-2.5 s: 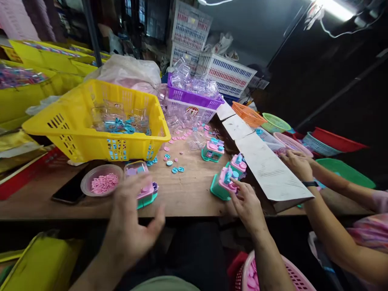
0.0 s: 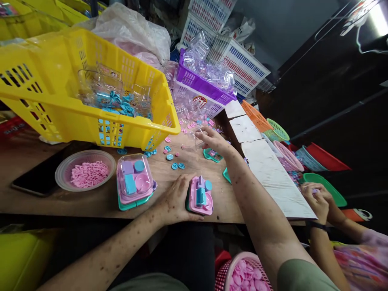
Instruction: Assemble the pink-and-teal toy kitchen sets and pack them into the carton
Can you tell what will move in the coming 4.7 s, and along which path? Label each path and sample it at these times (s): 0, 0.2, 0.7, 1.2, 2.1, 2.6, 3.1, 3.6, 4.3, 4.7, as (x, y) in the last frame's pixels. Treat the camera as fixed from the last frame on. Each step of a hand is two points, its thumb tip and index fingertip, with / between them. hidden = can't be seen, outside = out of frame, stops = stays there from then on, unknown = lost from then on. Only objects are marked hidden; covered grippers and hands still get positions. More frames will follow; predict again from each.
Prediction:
pink-and-teal toy kitchen set: (199, 196) (199, 195) (197, 191) (195, 188) (196, 192) (196, 189) (196, 188) (195, 188) (197, 189) (193, 190)
clear plastic cover: (195, 139) (193, 154) (198, 154) (214, 159) (204, 192) (194, 191) (187, 189) (187, 188) (188, 191) (191, 191)
left hand: (203, 221)/(198, 175) (203, 221)/(194, 169) (200, 212)/(193, 168) (200, 209)/(187, 167) (201, 208)/(189, 170) (201, 207)/(188, 170) (198, 207)/(188, 171) (194, 203)/(186, 172) (197, 206)/(188, 175) (198, 207)/(189, 175)
right hand: (193, 133)/(196, 136) (189, 151)/(192, 151) (190, 153)/(195, 149) (209, 172)/(213, 141) (203, 209)/(190, 172) (190, 213)/(186, 169) (184, 201)/(179, 170) (187, 196)/(179, 171) (189, 199)/(181, 177) (188, 198)/(181, 176)

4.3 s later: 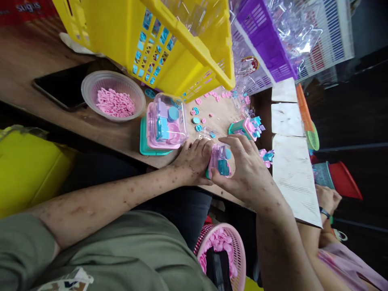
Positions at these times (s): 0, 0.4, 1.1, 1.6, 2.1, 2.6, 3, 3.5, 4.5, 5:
pink-and-teal toy kitchen set: (219, 162) (220, 161) (222, 172) (206, 166) (196, 136) stops
pink-and-teal toy kitchen set: (266, 158) (266, 158) (266, 158) (266, 158) (266, 158) (260, 160) (243, 169) (244, 172) (239, 169) (250, 174)
clear plastic cover: (222, 160) (223, 160) (227, 170) (208, 162) (199, 130) stops
clear plastic cover: (206, 135) (206, 135) (206, 135) (206, 135) (211, 154) (202, 182) (215, 164) (234, 130) (224, 134) (234, 146)
left hand: (210, 176)/(213, 145) (211, 178)/(214, 145) (213, 192)/(219, 152) (195, 177)/(227, 155) (228, 188)/(286, 182) (255, 230)/(230, 171) (268, 218)/(259, 151) (302, 184)/(280, 120) (282, 184)/(274, 128) (263, 181)/(277, 143)
right hand: (214, 167)/(215, 143) (213, 166)/(215, 142) (237, 163)/(223, 153) (226, 147)/(208, 141) (245, 170)/(230, 169) (246, 158)/(258, 151) (229, 181)/(230, 166) (232, 180)/(241, 163) (231, 170)/(250, 141) (244, 184)/(276, 147)

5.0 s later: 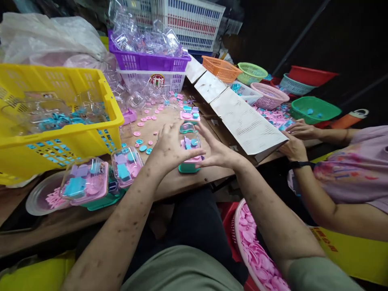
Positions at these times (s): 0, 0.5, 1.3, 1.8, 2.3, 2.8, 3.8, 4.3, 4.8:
pink-and-teal toy kitchen set: (190, 156) (191, 154) (196, 154) (195, 154) (195, 153) (195, 155) (190, 155) (196, 155) (165, 161)
clear plastic cover: (189, 139) (194, 146) (194, 151) (202, 137) (193, 151) (188, 153) (190, 153) (199, 151) (164, 154)
left hand: (203, 153)/(188, 122) (195, 170)/(178, 137) (200, 171)/(184, 145) (200, 170)/(185, 146) (199, 169)/(185, 146) (200, 170)/(185, 146) (199, 170)/(185, 148) (201, 172)/(186, 148) (160, 165)/(166, 150)
right hand: (193, 167)/(195, 121) (189, 163)/(181, 135) (186, 157)/(180, 136) (199, 149)/(181, 133) (176, 157)/(180, 141) (179, 148)/(170, 133) (183, 152)/(173, 142) (193, 145)/(188, 134) unknown

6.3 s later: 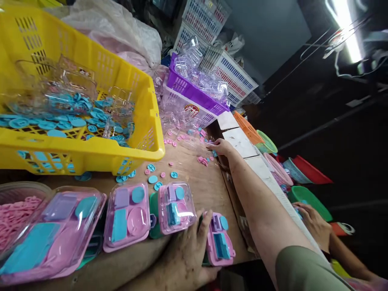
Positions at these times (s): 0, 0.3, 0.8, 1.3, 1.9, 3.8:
pink-and-teal toy kitchen set: (219, 239) (217, 232) (213, 226) (211, 223) (214, 222) (216, 222)
clear plastic cover: (203, 149) (207, 163) (217, 185) (221, 197) (240, 239) (218, 244)
left hand: (217, 270)/(209, 213) (223, 274)/(213, 213) (214, 266)/(211, 214) (211, 264)/(211, 216) (215, 267)/(211, 214) (215, 268)/(211, 219)
right hand: (208, 147)/(211, 146) (202, 155)/(205, 152) (219, 193)/(211, 177) (215, 206)/(219, 190) (237, 219)/(228, 203) (214, 224)/(212, 224)

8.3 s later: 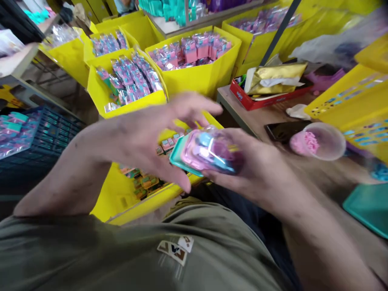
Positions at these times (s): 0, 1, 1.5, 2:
pink-and-teal toy kitchen set: (197, 154) (133, 175) hidden hidden
clear plastic cover: (212, 151) (134, 171) hidden hidden
left hand: (184, 159)/(203, 114) (137, 175)/(134, 169) unknown

